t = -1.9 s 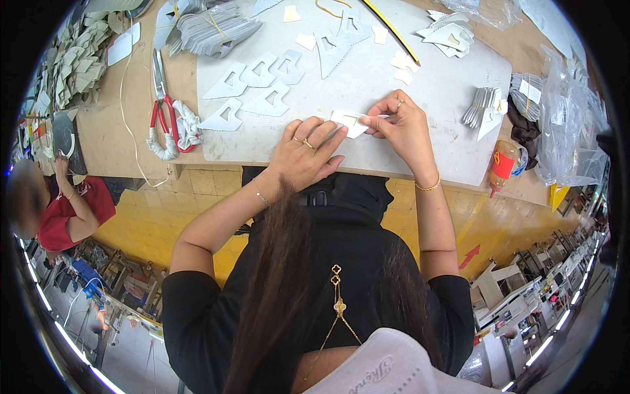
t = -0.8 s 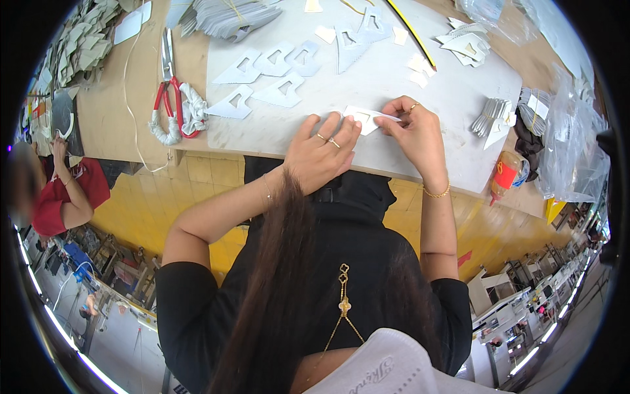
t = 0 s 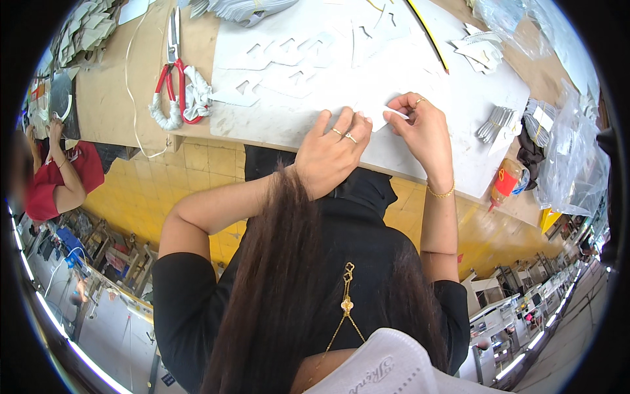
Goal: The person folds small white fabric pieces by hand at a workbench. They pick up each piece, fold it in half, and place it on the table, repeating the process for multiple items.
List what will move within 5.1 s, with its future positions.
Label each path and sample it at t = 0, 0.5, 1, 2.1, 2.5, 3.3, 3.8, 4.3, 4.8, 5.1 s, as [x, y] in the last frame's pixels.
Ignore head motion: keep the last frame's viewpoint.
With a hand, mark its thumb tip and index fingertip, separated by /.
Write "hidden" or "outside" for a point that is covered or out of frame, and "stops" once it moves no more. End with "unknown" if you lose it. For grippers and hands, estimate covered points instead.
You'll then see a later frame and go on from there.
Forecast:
white fabric piece with cutout: [376, 116] [372, 117] [370, 120] [366, 115] [379, 129] [435, 126] [438, 115] [437, 127] [426, 120] [418, 115]
left hand: [352, 148]/[368, 120] [352, 150]/[365, 121] [351, 148]/[363, 122] [345, 121]/[352, 96] [366, 122]/[369, 109] [394, 120]/[394, 116] [395, 122]/[393, 116] [392, 124]/[390, 120] [385, 115]/[383, 112] [383, 114]/[378, 114]
right hand: [389, 114]/[396, 109] [392, 125]/[383, 109] [386, 131]/[375, 107] [382, 133]/[386, 111] [382, 129]/[381, 114] [450, 144]/[485, 78] [423, 127]/[467, 76] [414, 135]/[455, 80] [420, 135]/[460, 72] [428, 136]/[456, 80]

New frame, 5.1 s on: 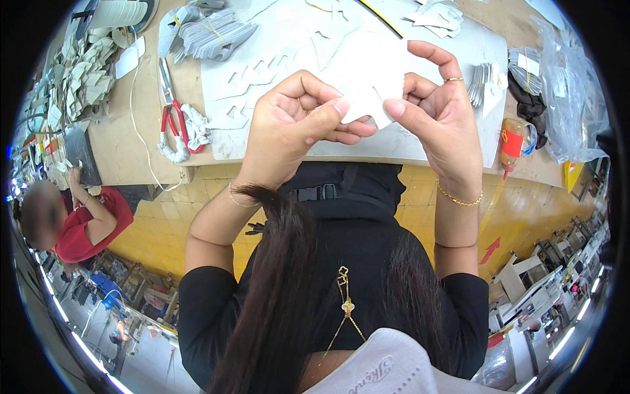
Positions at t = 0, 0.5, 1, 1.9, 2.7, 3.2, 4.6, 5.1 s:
white fabric piece with cutout: [374, 91] [375, 94] [389, 96] [384, 99] [380, 127] [443, 81] [437, 18] [437, 18]
left hand: [340, 99]/[338, 102] [352, 114]/[356, 108] [351, 121]/[356, 110] [355, 127]/[355, 122] [356, 131]/[355, 137] [364, 131]/[365, 116] [269, 42]/[261, 29] [282, 22]/[280, 13]
right hand: [388, 106]/[405, 47] [379, 110]/[406, 45] [376, 116]/[408, 40] [369, 123]/[400, 45] [372, 122]/[372, 117] [447, 87]/[448, 83] [349, 50]/[356, 40] [330, 66]/[331, 58]

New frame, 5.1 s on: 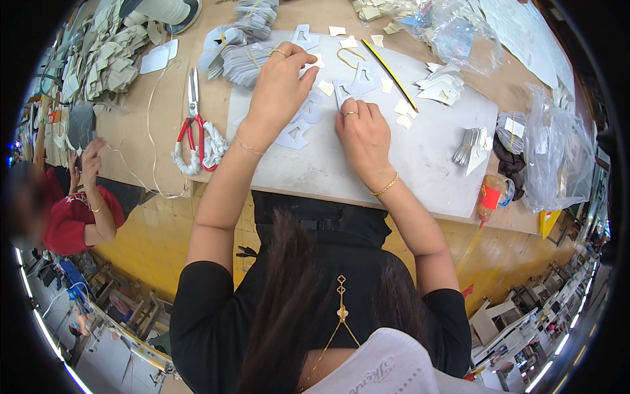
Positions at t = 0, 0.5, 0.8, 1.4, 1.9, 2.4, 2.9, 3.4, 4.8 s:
white fabric piece with cutout: [344, 95] [364, 85] [366, 91] [382, 100] [406, 117] [423, 138] [397, 121] [452, 130] [450, 124]
small cream patch: [326, 88] [341, 88] [350, 88] [369, 89] [367, 117] [367, 135] [365, 136] [423, 152] [419, 122]
left hand: [314, 69]/[313, 60] [332, 66]/[333, 54] [358, 95]/[356, 73] [368, 99]/[361, 83] [363, 123]/[358, 119] [362, 139]/[365, 124] [355, 141]/[354, 120] [365, 39]/[361, 30] [398, 142]/[405, 133]
right hand: [344, 116]/[347, 109] [366, 104]/[368, 94] [371, 100]/[373, 92] [388, 106]/[389, 98] [415, 126]/[417, 119] [420, 145]/[420, 140] [402, 128]/[403, 124] [454, 140]/[458, 135] [451, 132]/[454, 130]

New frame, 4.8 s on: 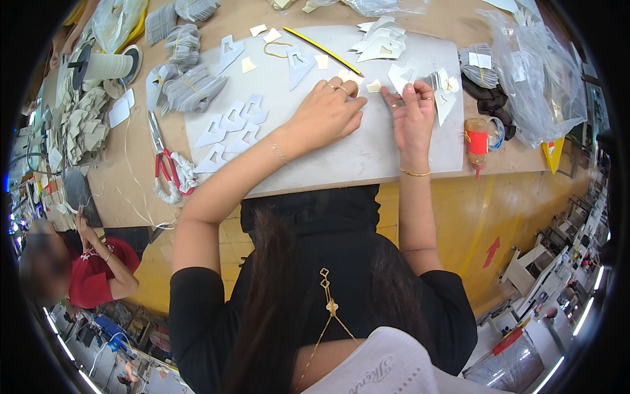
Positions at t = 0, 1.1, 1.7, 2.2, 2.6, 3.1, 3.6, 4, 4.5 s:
white fabric piece with cutout: [403, 77] [338, 136] [329, 143] stops
left hand: [355, 114]/[360, 102] [303, 161]/[309, 150] [316, 173]/[319, 152] [319, 175]/[319, 151] stops
right hand: [409, 85]/[413, 83] [342, 126]/[346, 120] [329, 135]/[334, 130] [330, 135]/[335, 131] [330, 135]/[334, 131] [330, 134]/[335, 131] [331, 133]/[334, 131] [331, 135]/[336, 128] [335, 139]/[334, 127]

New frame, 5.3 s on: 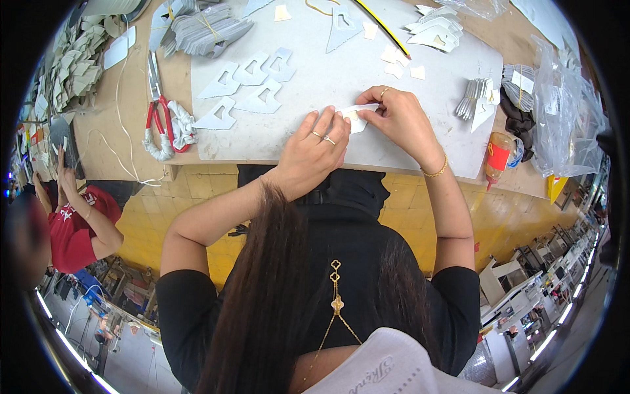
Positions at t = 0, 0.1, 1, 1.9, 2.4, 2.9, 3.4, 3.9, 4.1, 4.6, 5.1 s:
white fabric piece with cutout: [355, 116] [355, 117] [355, 117] [345, 143] [344, 145] [343, 151] [341, 152] [346, 149] [345, 150] [351, 156] [347, 157]
small cream patch: [351, 116] [351, 116] [353, 115] hidden hidden [341, 133] [339, 133] [345, 132] hidden hidden hidden
left hand: [338, 147]/[347, 120] [338, 147]/[347, 120] [338, 142]/[341, 110] [332, 109]/[342, 119] [328, 112]/[334, 117] [333, 122]/[332, 121] [331, 127]/[333, 129] [334, 124]/[339, 121] [334, 126]/[337, 124] [340, 129]/[341, 130] [341, 131]/[339, 133]
right hand: [363, 113]/[363, 101] [362, 113]/[363, 101] [365, 107]/[369, 103] [357, 123]/[356, 125] [358, 127]/[359, 128] [353, 133]/[356, 135] [350, 135]/[352, 136] [358, 130]/[358, 131] [356, 132]/[356, 131] [360, 132]/[361, 131] [355, 128]/[353, 125]

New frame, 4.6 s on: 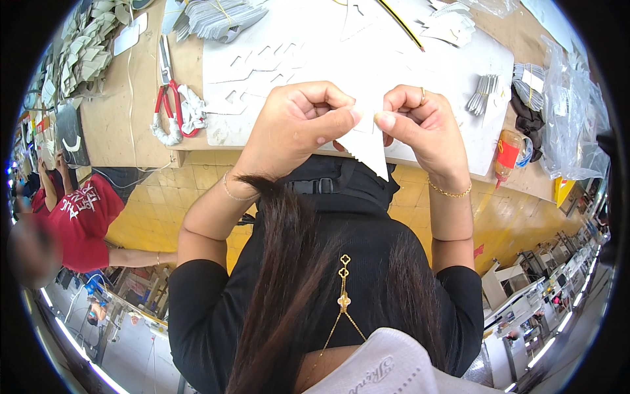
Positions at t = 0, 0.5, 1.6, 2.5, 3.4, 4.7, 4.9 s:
white fabric piece with cutout: [366, 138] [363, 140] [402, 84] [449, 30] stops
white fabric piece with cutout: hidden hidden hidden [271, 89] [388, 124] [428, 71] [432, 72]
left hand: [355, 114]/[355, 115] [356, 116]/[353, 118] [354, 104]/[324, 57] [269, 104]/[259, 80] [354, 115]/[349, 113] outside outside
right hand: [375, 116]/[375, 117] [370, 112]/[367, 111] [412, 78]/[412, 82] [414, 39]/[435, 38] [363, 120]/[354, 99] [434, 84]/[431, 76] [437, 85]/[432, 76]

